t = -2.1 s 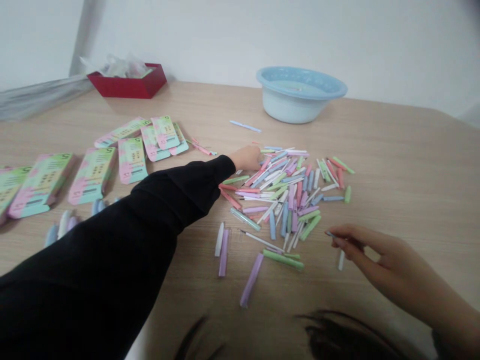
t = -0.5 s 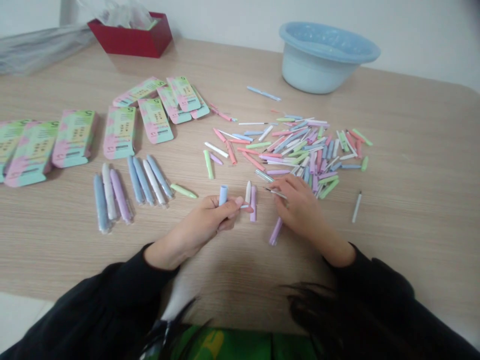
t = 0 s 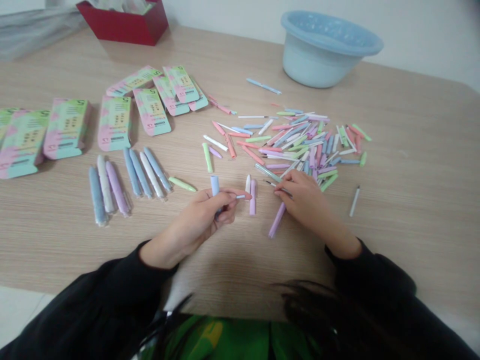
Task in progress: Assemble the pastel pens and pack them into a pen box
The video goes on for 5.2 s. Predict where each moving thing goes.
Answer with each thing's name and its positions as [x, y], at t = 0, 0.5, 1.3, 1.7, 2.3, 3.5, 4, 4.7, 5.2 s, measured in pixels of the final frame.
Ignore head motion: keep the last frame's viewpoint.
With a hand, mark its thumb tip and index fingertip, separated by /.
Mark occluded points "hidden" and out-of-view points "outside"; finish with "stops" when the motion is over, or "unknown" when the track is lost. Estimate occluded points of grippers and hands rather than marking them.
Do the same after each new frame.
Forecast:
light blue pen barrel: [215, 188] [230, 200] [231, 203] [232, 203] [232, 204] [237, 207] [260, 223] [255, 221] [243, 203]
small blue pen plunger: [240, 197] [261, 210] [261, 207] [261, 210] [262, 211] [271, 199] [274, 207] hidden hidden
left hand: [241, 197]/[247, 201] [263, 210]/[262, 212] [261, 209]/[258, 225] [261, 211]/[257, 226] [261, 211]/[259, 226] [253, 198]/[256, 214] [272, 228]/[274, 238] [269, 227]/[270, 238] [259, 210]/[262, 222]
right hand: [278, 191]/[276, 194] [293, 182]/[283, 177] [269, 201]/[267, 201] [269, 204]/[267, 202] [268, 209]/[264, 207] [269, 205]/[266, 197] [270, 212]/[271, 207] [267, 221]/[258, 215] [270, 220]/[265, 207]

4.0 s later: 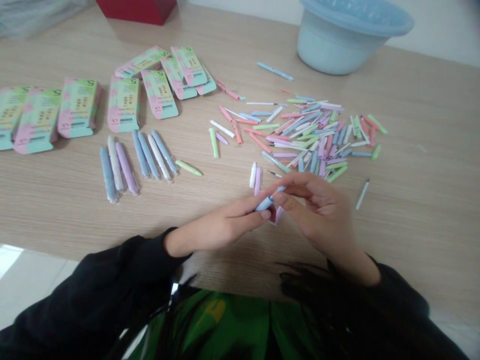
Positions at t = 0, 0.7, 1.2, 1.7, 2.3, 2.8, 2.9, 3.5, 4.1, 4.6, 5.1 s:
light blue pen barrel: [264, 205] [259, 203] [249, 183] [241, 173] [246, 194] [246, 191] [243, 187] [228, 162] [235, 164] [242, 170] [242, 170]
small blue pen plunger: [279, 190] hidden hidden hidden hidden hidden hidden hidden [279, 193] [279, 195] [283, 208]
left hand: [276, 212]/[277, 222] [272, 211]/[273, 222] [264, 192]/[266, 205] [249, 166]/[255, 180] [259, 201]/[254, 199] [256, 194]/[248, 194] [252, 190]/[246, 191] [230, 164]/[230, 166] [225, 178]/[233, 161] [256, 188]/[252, 183] [274, 209]/[268, 221]
right hand: [274, 196]/[275, 190] [271, 204]/[262, 197] [274, 204]/[269, 190] [273, 201]/[266, 193] [263, 199]/[256, 195] [265, 202]/[257, 198] [267, 202]/[260, 196] [279, 191]/[274, 185] [278, 188]/[274, 194] [277, 187]/[276, 186] [287, 180]/[269, 188]

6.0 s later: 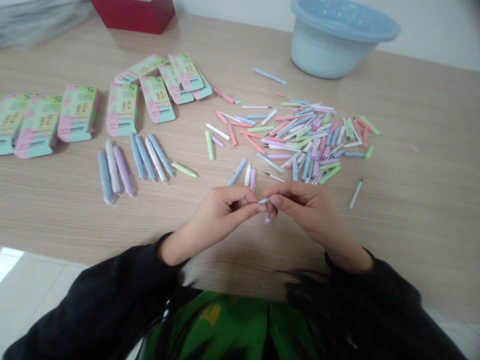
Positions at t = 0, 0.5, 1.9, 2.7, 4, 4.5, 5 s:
small blue pen plunger: [263, 201] [268, 202] hidden [340, 186] [301, 184] [312, 185] hidden
light blue pen barrel: hidden hidden hidden [249, 167] [262, 175] [277, 193] [279, 186]
left hand: [266, 206]/[259, 216] [265, 204]/[260, 224] [310, 166]/[299, 163] [257, 165]/[250, 167] [262, 168]/[266, 176] [277, 202]/[282, 210] [280, 199]/[288, 214]
right hand: [268, 199]/[264, 199] [271, 199]/[268, 202] [368, 177]/[360, 177] [345, 180]/[339, 179] [312, 189]/[308, 185] [303, 193]/[306, 181] [292, 198]/[285, 170]

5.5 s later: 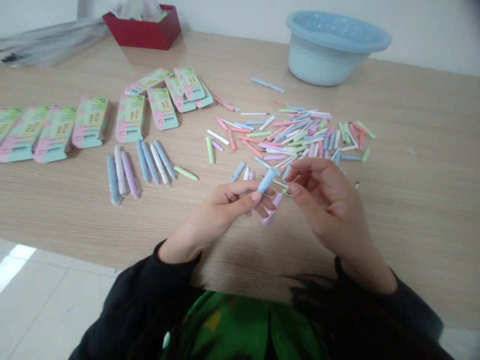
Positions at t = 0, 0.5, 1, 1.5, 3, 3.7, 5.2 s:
light blue pen barrel: [265, 183] [244, 183] [243, 186] [242, 186] [262, 203] [253, 209] hidden
white pen refill: [280, 184] [280, 184] [280, 184] [273, 180] [297, 177] [288, 196] [218, 171]
left hand: [268, 193]/[279, 201] [248, 195]/[253, 194] [244, 197]/[246, 201] [242, 196]/[246, 199] [258, 213]/[267, 210] [257, 211]/[265, 219] [216, 181]/[215, 203]
right hand: [294, 187]/[293, 168] [302, 188]/[293, 185] [290, 168]/[297, 181] [278, 180]/[278, 185] [283, 189]/[282, 190] [273, 205]/[273, 207] [300, 141]/[292, 144]

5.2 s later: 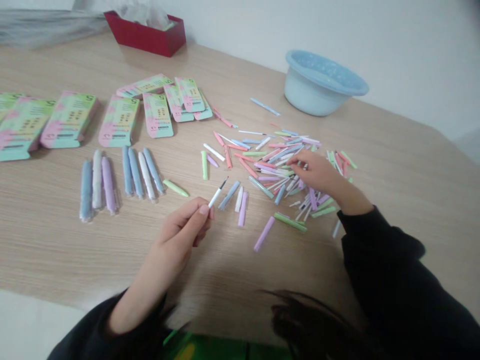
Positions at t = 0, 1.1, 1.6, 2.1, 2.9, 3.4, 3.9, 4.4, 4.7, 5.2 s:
white pen refill: [216, 196] [200, 200] [202, 198] [211, 203] [248, 228] [249, 227] [249, 233] [251, 234] [244, 227] [234, 216]
small metal pen spring: hidden hidden hidden hidden [272, 218] [275, 217] [262, 229] [266, 227] [258, 218] [244, 208]
left hand: [212, 207]/[209, 230] [193, 205]/[193, 232] [195, 203]/[197, 226] [203, 210]/[201, 233] [237, 233]/[227, 253] [239, 233]/[229, 255] [240, 238]/[234, 259] [242, 237]/[234, 260] [237, 232]/[226, 256] [228, 222]/[219, 249]
right hand: [294, 167]/[286, 168] [228, 170]/[223, 175] [226, 169]/[225, 173] [242, 165]/[242, 173] [272, 217]/[273, 222] [275, 216]/[277, 221] [259, 231]/[264, 236] [266, 243]/[269, 218] [313, 203]/[313, 199] [310, 200]/[313, 204]

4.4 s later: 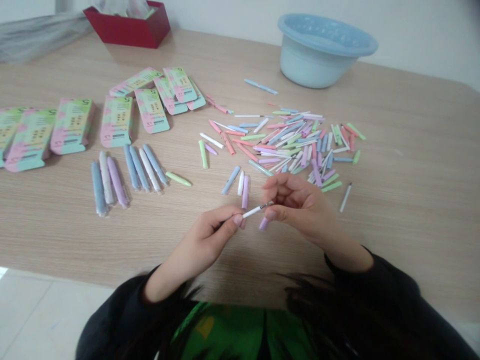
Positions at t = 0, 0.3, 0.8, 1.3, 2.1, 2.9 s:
white pen refill: [251, 212] [244, 207] [233, 197] [227, 196] [221, 196] [201, 186]
small metal pen spring: [265, 205] [257, 197] [242, 189] [236, 186] [231, 186] [208, 175]
left hand: [243, 216]/[237, 237] [236, 211]/[229, 234] [227, 203]/[222, 228] [222, 201]/[218, 225] [216, 200]/[214, 225] [197, 191]/[201, 214]
right hand: [262, 216]/[266, 194] [314, 178]/[314, 173] [313, 178]/[317, 181] [314, 157]/[310, 159] [295, 133]/[284, 136] [232, 136]/[234, 144]

